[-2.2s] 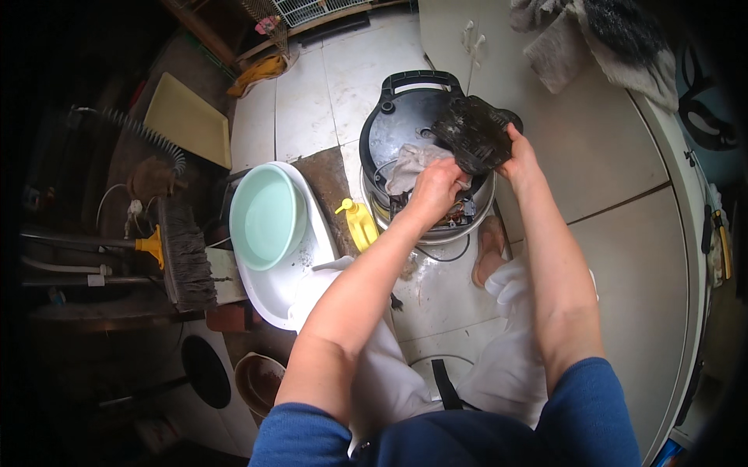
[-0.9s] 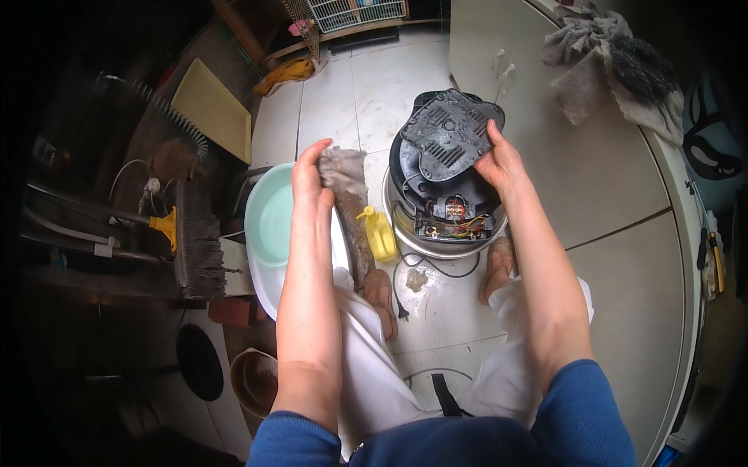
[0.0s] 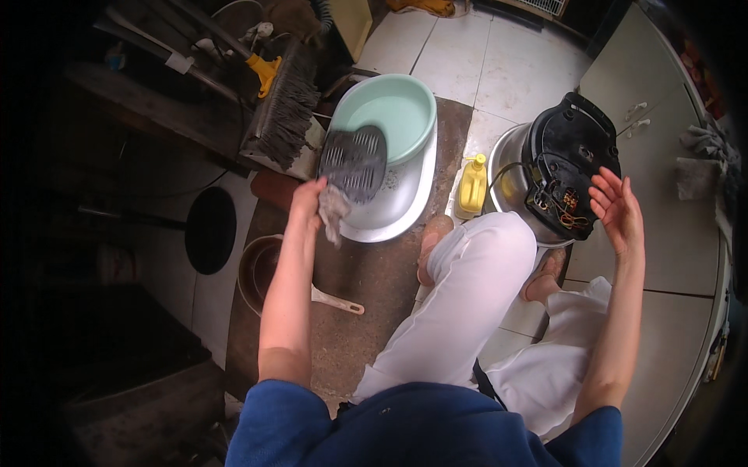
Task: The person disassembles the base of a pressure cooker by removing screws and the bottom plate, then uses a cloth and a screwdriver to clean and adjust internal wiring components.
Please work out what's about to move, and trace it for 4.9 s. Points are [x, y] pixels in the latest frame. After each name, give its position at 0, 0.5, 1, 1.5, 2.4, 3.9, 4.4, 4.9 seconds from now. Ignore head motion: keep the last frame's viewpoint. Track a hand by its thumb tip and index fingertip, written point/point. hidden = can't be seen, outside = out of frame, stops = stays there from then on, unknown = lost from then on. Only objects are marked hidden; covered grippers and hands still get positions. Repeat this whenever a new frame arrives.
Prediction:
black vented plastic cover plate: [353, 163] [364, 222] [392, 172] stops
small gray cleaning cloth: [333, 211] [363, 247] [381, 195] [614, 199] [543, 150] [548, 173] [596, 195] [570, 171]
pressure cooker with black base: [563, 169] [563, 169] [563, 169] [563, 169] [563, 169] [580, 163] stops
left hand: [327, 176]/[333, 180] [351, 227]/[351, 228] [342, 168]/[366, 174] [526, 170]/[513, 160] [535, 170]/[505, 158] [537, 170]/[521, 147] [537, 169]/[521, 146] [534, 169]/[512, 150]
right hand: [628, 177]/[603, 169] [606, 186]/[589, 180] [550, 222]/[534, 200] [620, 199]/[618, 191] [546, 156]/[545, 152] [555, 178]/[551, 171] [602, 204]/[600, 196] [573, 179]/[571, 177]

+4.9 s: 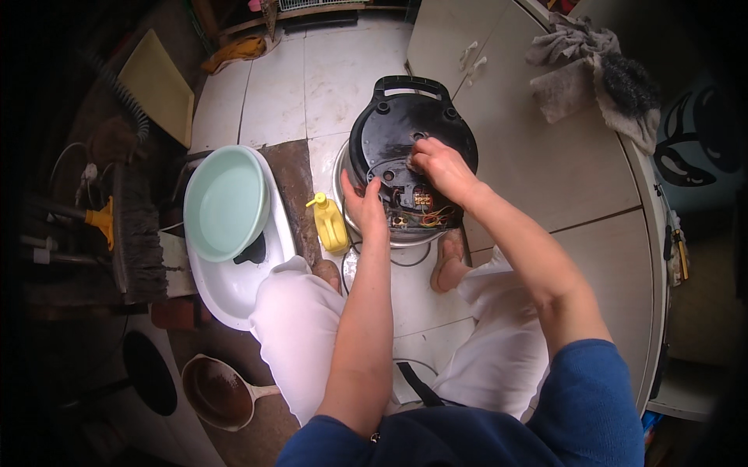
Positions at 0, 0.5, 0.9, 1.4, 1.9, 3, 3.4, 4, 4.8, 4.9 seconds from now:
small gray cleaning cloth: [413, 161] [451, 168] [411, 159] [425, 164] [377, 169] [443, 179] [438, 183] [458, 163] [432, 177] [431, 177]
right hand: [420, 168]/[417, 167] [460, 172]/[456, 169] [424, 170]/[419, 168] [432, 165]/[426, 159] [385, 175]/[381, 172] [449, 193]/[438, 181] [446, 195]/[439, 185] [456, 156]/[453, 147] [436, 184]/[434, 176] [436, 183]/[433, 176]

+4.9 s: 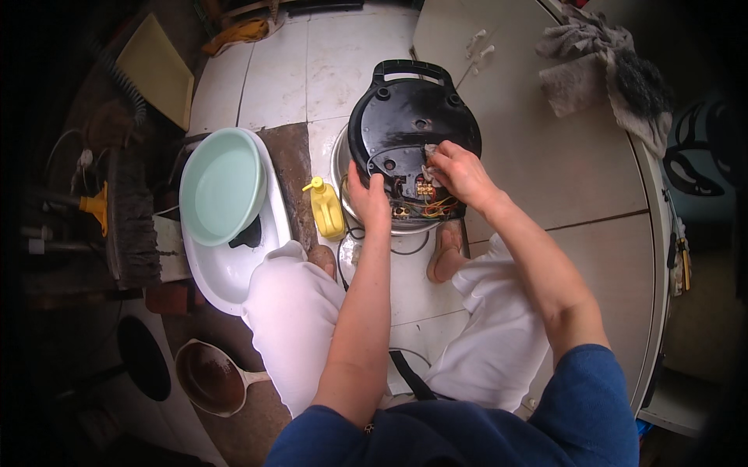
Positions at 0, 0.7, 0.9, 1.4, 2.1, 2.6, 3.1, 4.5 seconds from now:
small gray cleaning cloth: [431, 166] [449, 158] [442, 169] [424, 163] [422, 144] [404, 180] [413, 152] [427, 156]
right hand: [436, 172]/[434, 165] [451, 154]/[443, 145] [447, 173]/[438, 161] [427, 168]/[426, 163] [427, 140]/[419, 134] [416, 183]/[410, 177] [421, 151]/[419, 147] [434, 148]/[429, 140]

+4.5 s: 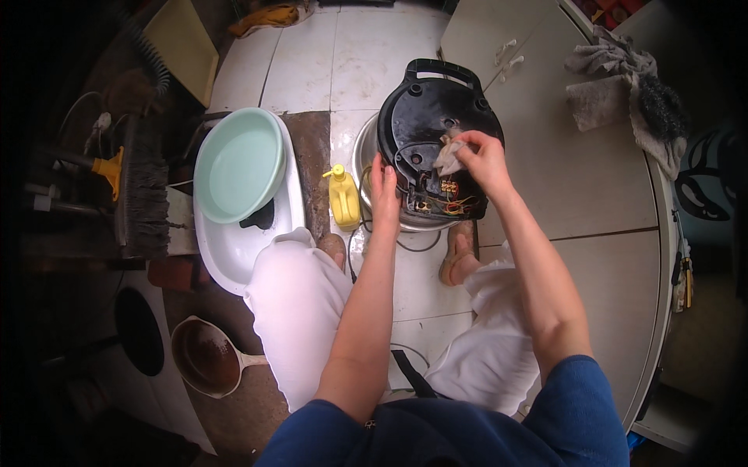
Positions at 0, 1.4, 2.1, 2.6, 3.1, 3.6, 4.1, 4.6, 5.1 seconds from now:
small gray cleaning cloth: [449, 155] [461, 169] [461, 180] [453, 180] [467, 161] [455, 177] [450, 173] [491, 139] [455, 172]
left hand: [391, 166]/[381, 154] [409, 180]/[374, 153] [403, 173]/[373, 153] stops
right hand: [456, 148]/[452, 140] [468, 162]/[462, 155] [471, 189]/[461, 177] [462, 186]/[456, 177] [472, 155]/[470, 150] [471, 180]/[461, 167] [460, 173]/[461, 170] [495, 146]/[495, 140] [469, 172]/[463, 166]

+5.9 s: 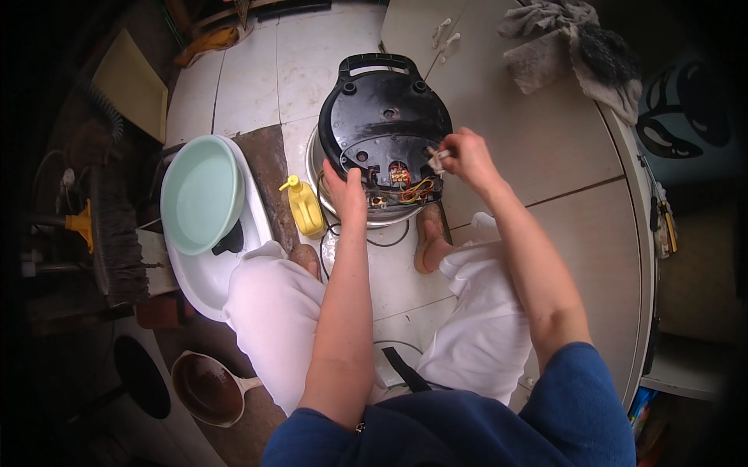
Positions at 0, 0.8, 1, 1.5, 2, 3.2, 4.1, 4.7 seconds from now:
small gray cleaning cloth: [438, 160] [436, 182] [434, 180] [450, 164] [447, 184] [404, 206] [398, 193] [424, 188]
right hand: [443, 157]/[445, 148] [442, 179]/[446, 171] [441, 178]/[445, 171] [458, 168]/[454, 159] [455, 187]/[451, 182] [412, 213]/[408, 200] [413, 199]/[409, 191] [428, 189]/[425, 187]

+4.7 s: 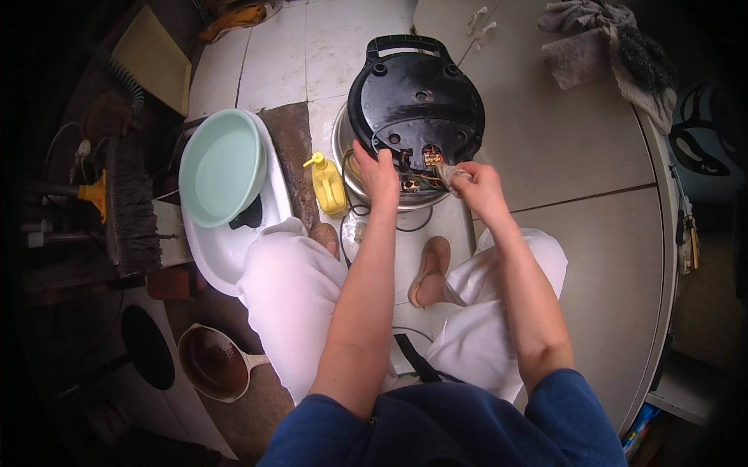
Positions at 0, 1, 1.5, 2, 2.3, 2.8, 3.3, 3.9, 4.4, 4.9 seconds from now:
small gray cleaning cloth: [451, 175] [463, 165] [452, 188] [414, 188] [411, 193] [413, 181] [404, 179] hidden hidden [447, 174]
right hand: [455, 176]/[453, 174] [476, 167]/[455, 152] [459, 196]/[458, 186] [419, 199]/[419, 194] [418, 190]/[416, 181] [441, 186]/[414, 176] [422, 190]/[418, 186] [411, 189]/[409, 184] [419, 185]/[415, 182] [449, 176]/[438, 162]

